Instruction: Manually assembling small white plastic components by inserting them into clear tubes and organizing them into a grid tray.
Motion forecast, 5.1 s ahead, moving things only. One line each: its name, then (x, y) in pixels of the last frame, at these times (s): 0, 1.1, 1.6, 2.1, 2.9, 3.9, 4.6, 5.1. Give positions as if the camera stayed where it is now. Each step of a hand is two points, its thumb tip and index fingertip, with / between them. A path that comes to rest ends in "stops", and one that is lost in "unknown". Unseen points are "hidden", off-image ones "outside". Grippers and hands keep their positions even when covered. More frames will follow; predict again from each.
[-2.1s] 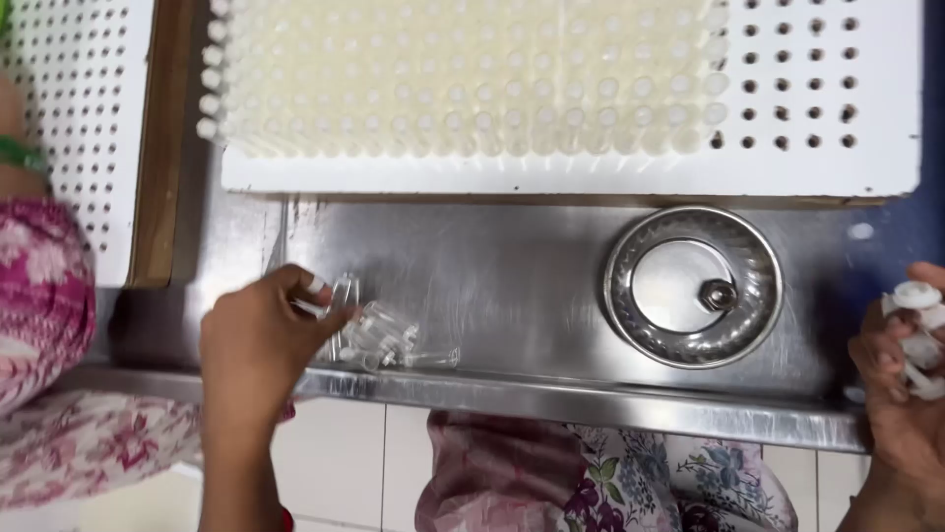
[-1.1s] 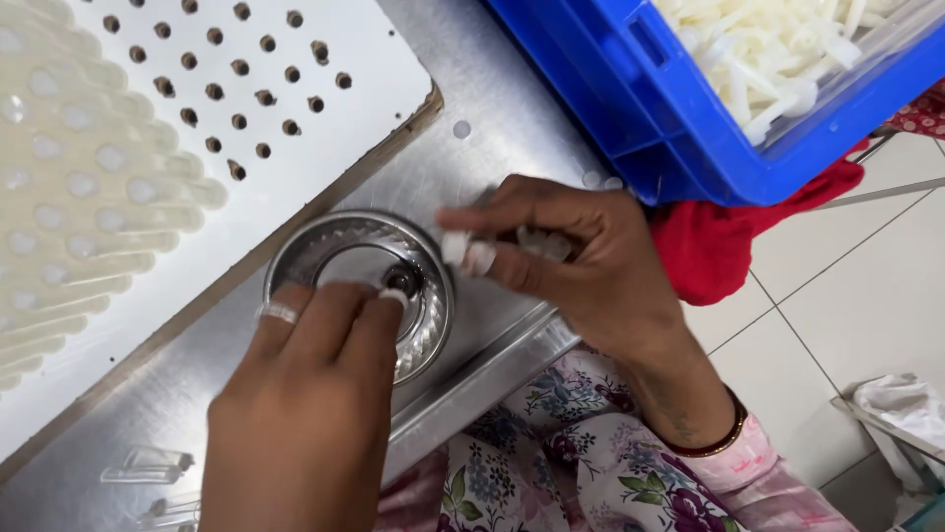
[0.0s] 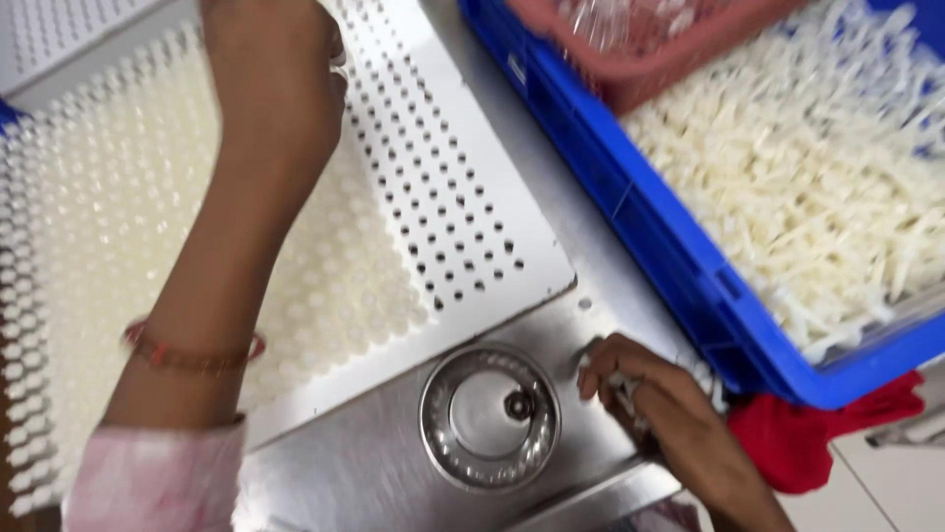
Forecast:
handful of white plastic applicators: (623, 389) (638, 328) (604, 366) (633, 407) (610, 376) (583, 426) (619, 392) (595, 397)
clear plastic tubes: hidden hidden hidden hidden (385, 496) (487, 457) hidden hidden
right hand: (622, 393)/(592, 391) (638, 336)/(620, 317) (580, 377)/(591, 348) (608, 437)/(616, 415) (585, 387)/(585, 368) (561, 453)/(559, 454) (597, 398)/(578, 369) (583, 404)/(579, 387)

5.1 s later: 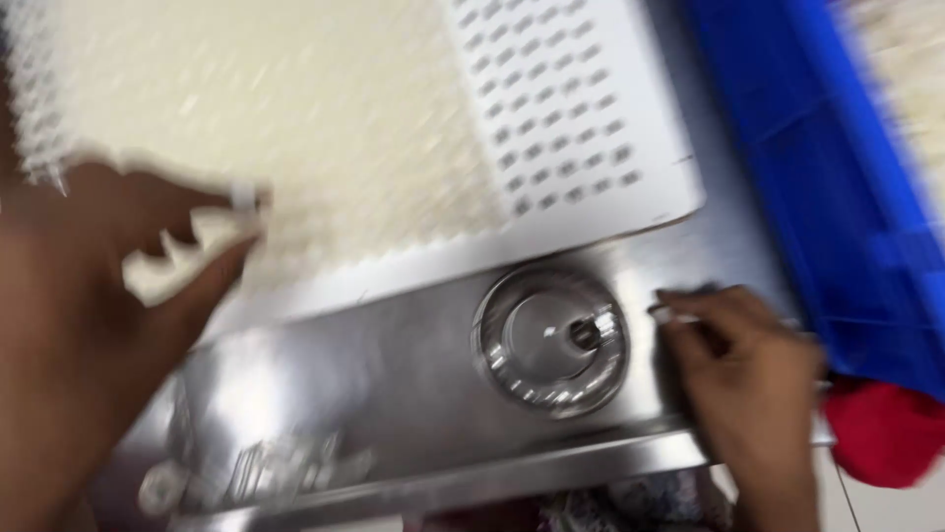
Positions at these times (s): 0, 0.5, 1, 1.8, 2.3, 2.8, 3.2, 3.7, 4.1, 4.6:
handful of white plastic applicators: (679, 318) (698, 329) (731, 302) (693, 319) (741, 299) (733, 296) (692, 293) (704, 283) (684, 289) (690, 284)
clear plastic tubes: hidden (298, 442) (401, 406) (633, 326) (525, 48) outside hidden hidden hidden hidden
clear plastic tubes: hidden hidden hidden hidden hidden hidden hidden (356, 386) (405, 353) (585, 350)
left hand: (249, 239)/(239, 188) (328, 454)/(324, 431) (578, 370)/(589, 351) (641, 344)/(637, 317) outside outside (235, 436)/(243, 405) (372, 409)/(366, 392) (417, 385)/(400, 342) (573, 371)/(585, 355)
right hand: (663, 323)/(662, 304) (655, 323)/(662, 309) (689, 290)/(702, 290) (690, 342)/(709, 345) (723, 332)/(719, 312) (706, 298)/(712, 267) (668, 296)/(683, 279) (687, 290)/(712, 287) (660, 291)/(684, 292) (670, 287)/(680, 286)

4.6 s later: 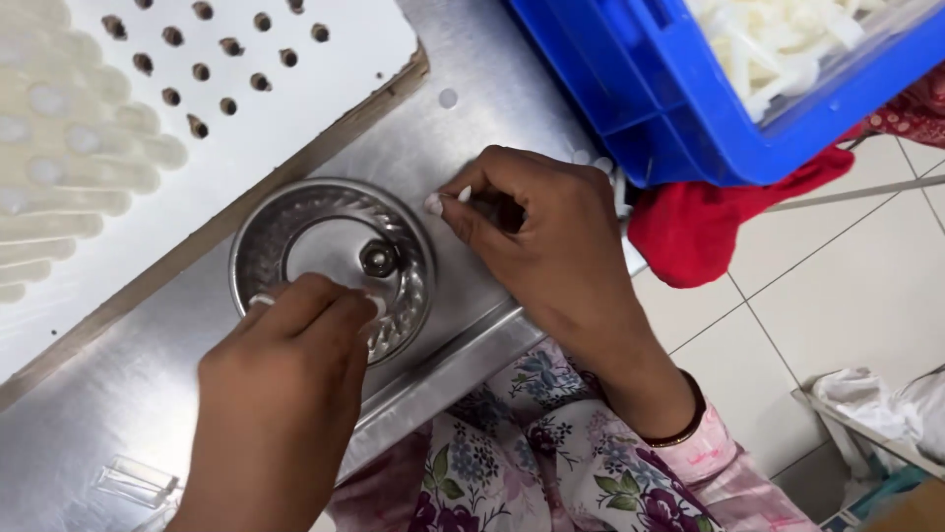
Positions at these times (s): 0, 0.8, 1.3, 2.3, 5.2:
handful of white plastic applicators: (462, 195) (421, 269) hidden hidden hidden
clear plastic tubes: (372, 306) (347, 298) hidden hidden hidden
left hand: (366, 336)/(372, 312) (357, 317)/(351, 286) outside outside (76, 380)/(41, 348)
right hand: (442, 204)/(454, 200) (433, 294)/(432, 281) outside outside unknown

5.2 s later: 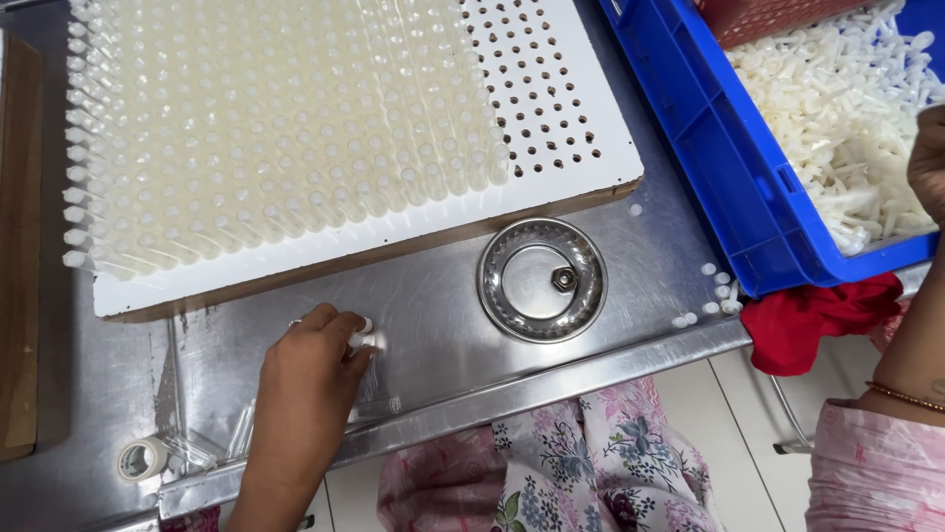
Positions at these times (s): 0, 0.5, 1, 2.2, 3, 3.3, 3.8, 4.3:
handful of white plastic applicators: hidden hidden (869, 225) (653, 399) (664, 309) (658, 316) (664, 326) (665, 343)
clear plastic tubes: (369, 341) (384, 349) (463, 338) (574, 371) hidden hidden (484, 48) hidden
left hand: (369, 353)/(363, 327) (388, 364)/(391, 329) (473, 356)/(467, 330) (582, 381)/(576, 369) (517, 57)/(519, 40) outside (484, 67)/(483, 31) (335, 468)/(328, 452)

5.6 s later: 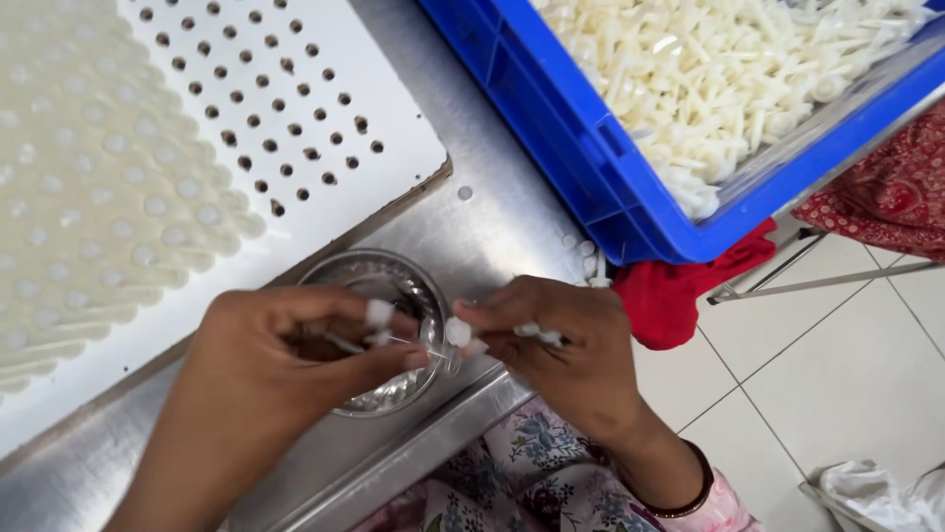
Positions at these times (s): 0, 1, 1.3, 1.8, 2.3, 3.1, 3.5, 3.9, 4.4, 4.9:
handful of white plastic applicators: (509, 334) (509, 341) (496, 304) (430, 287) (446, 308) (534, 269) (548, 227) (593, 220) hidden hidden
clear plastic tubes: (406, 347) (404, 366) (365, 353) (339, 347) (349, 353) hidden hidden hidden hidden hidden
left hand: (402, 360)/(408, 342) (364, 414)/(350, 368) (328, 361)/(332, 341) (295, 338)/(301, 339) (350, 368)/(329, 351) outside outside outside outside outside
right hand: (478, 338)/(464, 308) (488, 337)/(461, 313) (429, 368)/(415, 348) (409, 329)/(374, 338) (408, 335)/(394, 328) (543, 289)/(527, 260) (562, 223)/(538, 200) (600, 225)/(575, 201) unknown

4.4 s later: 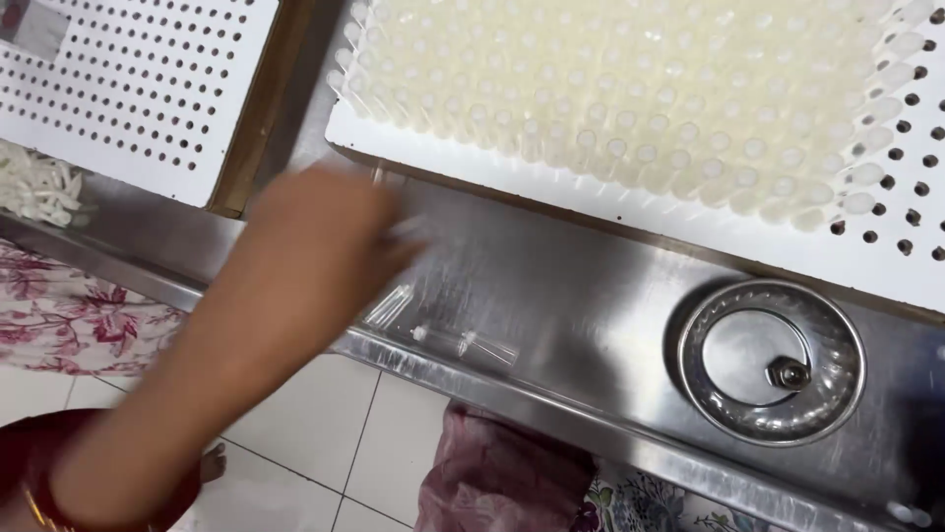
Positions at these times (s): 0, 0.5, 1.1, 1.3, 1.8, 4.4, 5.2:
handful of white plastic applicators: hidden hidden outside (907, 473) (912, 490) outside outside
clear plastic tubes: (388, 307) (438, 291) (673, 359) (764, 385) (832, 444) hidden hidden
clear plastic tubes: (470, 346) (470, 346) hidden hidden hidden hidden (725, 391)
left hand: (419, 259)/(402, 263) (432, 297)/(427, 272) (771, 399)/(815, 385) (763, 390)/(781, 369) (808, 448)/(823, 421) unknown

